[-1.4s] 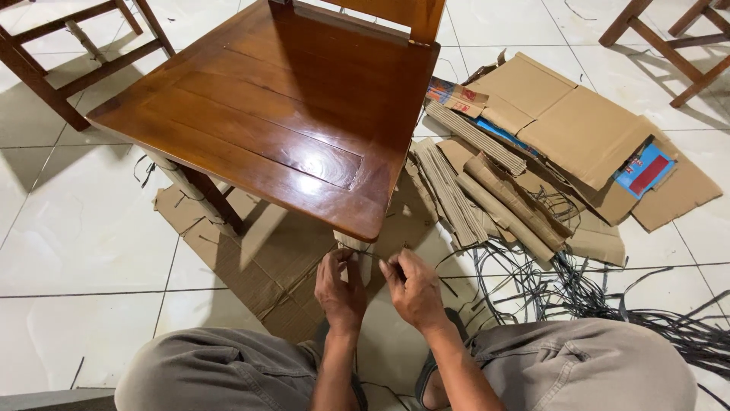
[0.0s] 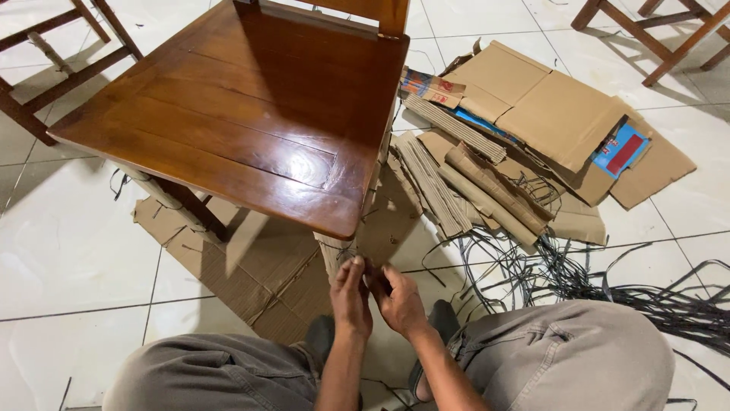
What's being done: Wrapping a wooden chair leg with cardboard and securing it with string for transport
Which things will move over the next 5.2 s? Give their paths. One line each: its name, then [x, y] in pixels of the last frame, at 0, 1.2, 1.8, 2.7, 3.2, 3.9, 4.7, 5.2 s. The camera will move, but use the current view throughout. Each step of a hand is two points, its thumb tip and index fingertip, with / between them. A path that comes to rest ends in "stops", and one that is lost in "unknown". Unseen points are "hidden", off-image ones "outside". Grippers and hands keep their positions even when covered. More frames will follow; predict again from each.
short black plastic string: hidden [440, 270] [429, 283] [399, 293] [389, 291] [381, 299] [376, 272] [374, 272]
left hand: [357, 263]/[361, 266] [415, 308]/[412, 310] [414, 301]/[411, 303] [402, 288]/[415, 289] [390, 296]/[396, 303] [378, 304]/[371, 299] [362, 263]/[335, 253] [348, 273]/[327, 246]
right hand: [370, 283]/[369, 272] [437, 295]/[438, 279] [429, 302]/[426, 292] [419, 330]/[418, 329] [397, 289]/[392, 290] [392, 284]/[390, 277] [379, 259]/[376, 253] [356, 257]/[351, 242]

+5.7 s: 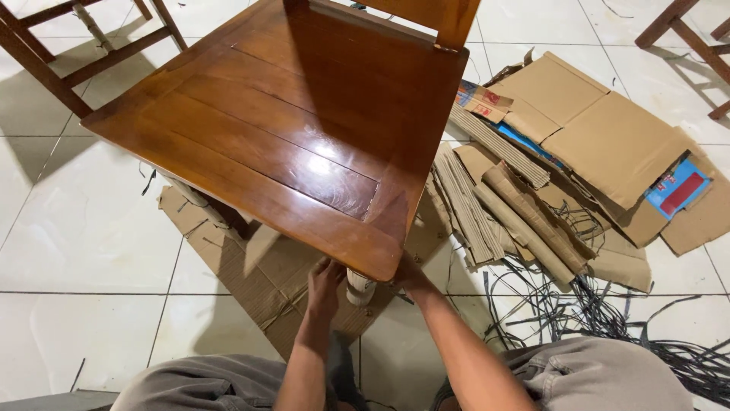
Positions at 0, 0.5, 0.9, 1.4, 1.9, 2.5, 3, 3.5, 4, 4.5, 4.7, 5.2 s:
short black plastic string: [399, 296] [379, 283] [361, 296] [359, 304] [359, 306] [360, 311] [356, 309] [357, 302] stops
left hand: [340, 255]/[342, 254] [330, 276]/[327, 270] [334, 296]/[333, 294] [343, 302]/[346, 303] [356, 312]/[359, 312] [368, 318]/[371, 318] [350, 310]/[359, 313] [350, 308]/[355, 306] [349, 305]/[357, 305] [353, 304]/[361, 303] [351, 305]/[358, 307] [354, 310]/[357, 302]
right hand: [381, 264]/[380, 259] [384, 263]/[380, 269] [384, 285]/[384, 288] [378, 300]/[376, 308] [373, 304]/[385, 318] [363, 304]/[359, 308] [364, 305]/[362, 312] [363, 305]/[366, 305] stops

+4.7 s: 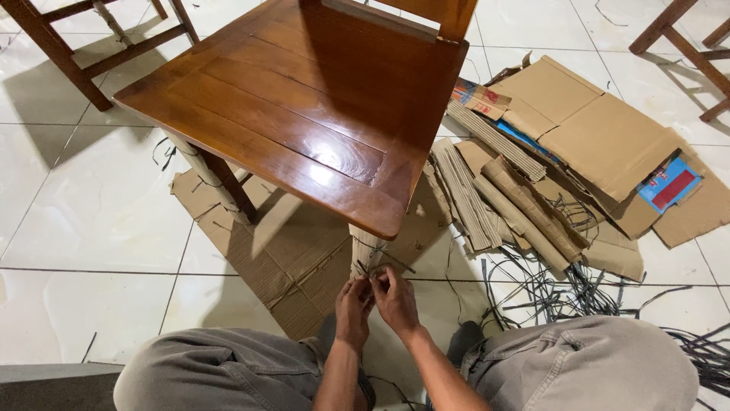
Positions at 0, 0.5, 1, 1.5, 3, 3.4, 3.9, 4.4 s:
left hand: [359, 279]/[366, 281] [362, 284]/[365, 277] [364, 282]/[361, 284] [357, 279]/[355, 280] [366, 282]/[373, 281] [376, 288]/[378, 280] [374, 293]/[375, 281] [376, 296]/[375, 286]
right hand: [372, 280]/[375, 278] [374, 282]/[371, 276] [377, 284]/[377, 277] [384, 276]/[389, 275] [390, 279]/[395, 287] [388, 285]/[383, 284] [387, 279]/[384, 280] [372, 279]/[377, 282]

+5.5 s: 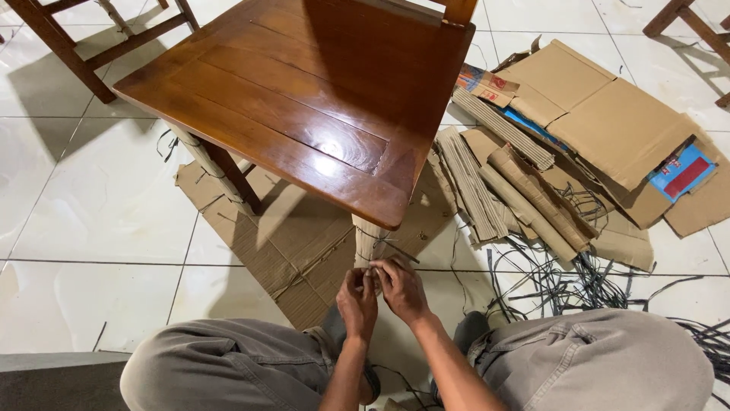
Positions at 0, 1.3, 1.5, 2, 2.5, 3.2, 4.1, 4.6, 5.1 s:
left hand: [368, 274]/[365, 275] [370, 263]/[374, 268] [368, 262]/[373, 267] [367, 262]/[373, 266] [369, 266]/[371, 262] [368, 264]/[368, 264] [364, 262]/[368, 262] [380, 260]/[383, 266] [380, 261]/[382, 264]
right hand: [378, 270]/[373, 265] [379, 264]/[375, 261] [378, 267]/[372, 260] [375, 267]/[372, 261] [378, 265]/[373, 262] [379, 265]/[379, 265] [387, 268]/[391, 270] [391, 273]/[392, 277] [393, 282]/[394, 283]

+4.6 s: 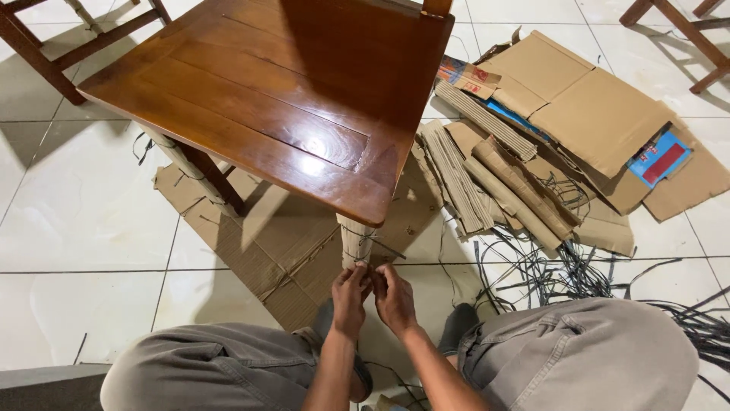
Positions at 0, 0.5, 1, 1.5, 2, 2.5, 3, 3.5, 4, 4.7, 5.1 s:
thin string strand: [441, 261] [441, 261] [441, 261] [441, 261] [444, 263] [448, 275] [459, 283] [475, 296] [495, 292] hidden hidden
left hand: [363, 261]/[366, 267] [363, 262]/[365, 265] [383, 292]/[384, 292] [420, 304]/[419, 304] [438, 306]/[437, 305] [449, 287]/[449, 287] [456, 291]/[455, 284] [475, 301]/[478, 297] [479, 311]/[484, 307] [473, 310]/[475, 307] [469, 311]/[471, 308]
right hand: [374, 275]/[374, 278] [376, 284]/[377, 285] [387, 307]/[392, 307] [438, 294]/[450, 289] [447, 300]/[452, 295] [458, 296]/[455, 304] [457, 307]/[452, 312] [489, 285]/[481, 288] [522, 283]/[509, 281] [534, 300]/[532, 312] [530, 302]/[534, 294]

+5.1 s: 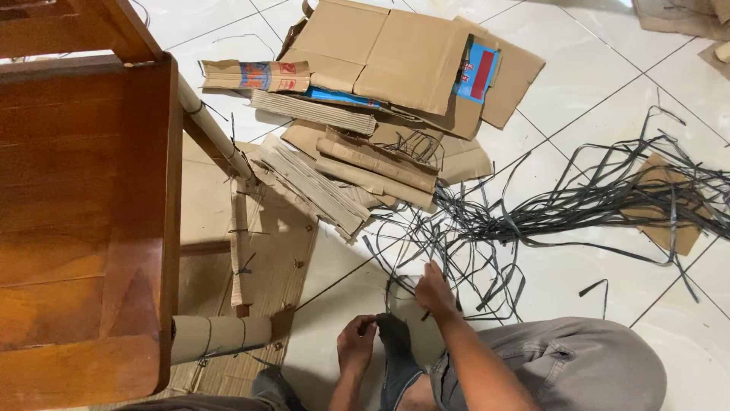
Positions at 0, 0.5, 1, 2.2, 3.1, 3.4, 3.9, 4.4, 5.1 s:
black plastic string piece: [411, 285] [408, 287] [356, 308] [266, 356] [273, 361] [269, 362] [261, 365] [238, 373] [240, 376]
left hand: [372, 328]/[374, 321] [371, 325]/[375, 318] [354, 300]/[373, 303] [239, 370]/[260, 382] [207, 335]/[204, 331] [226, 327]/[223, 323] [208, 360]/[209, 359] [219, 383]/[224, 382] [230, 383]/[230, 383]
right hand: [423, 278]/[425, 264] [424, 265]/[418, 262] [374, 322]/[365, 320] [276, 351]/[281, 359] [241, 324]/[244, 322] [219, 330]/[226, 325] [251, 342]/[253, 335] [246, 359]/[248, 369] [256, 388]/[257, 376]

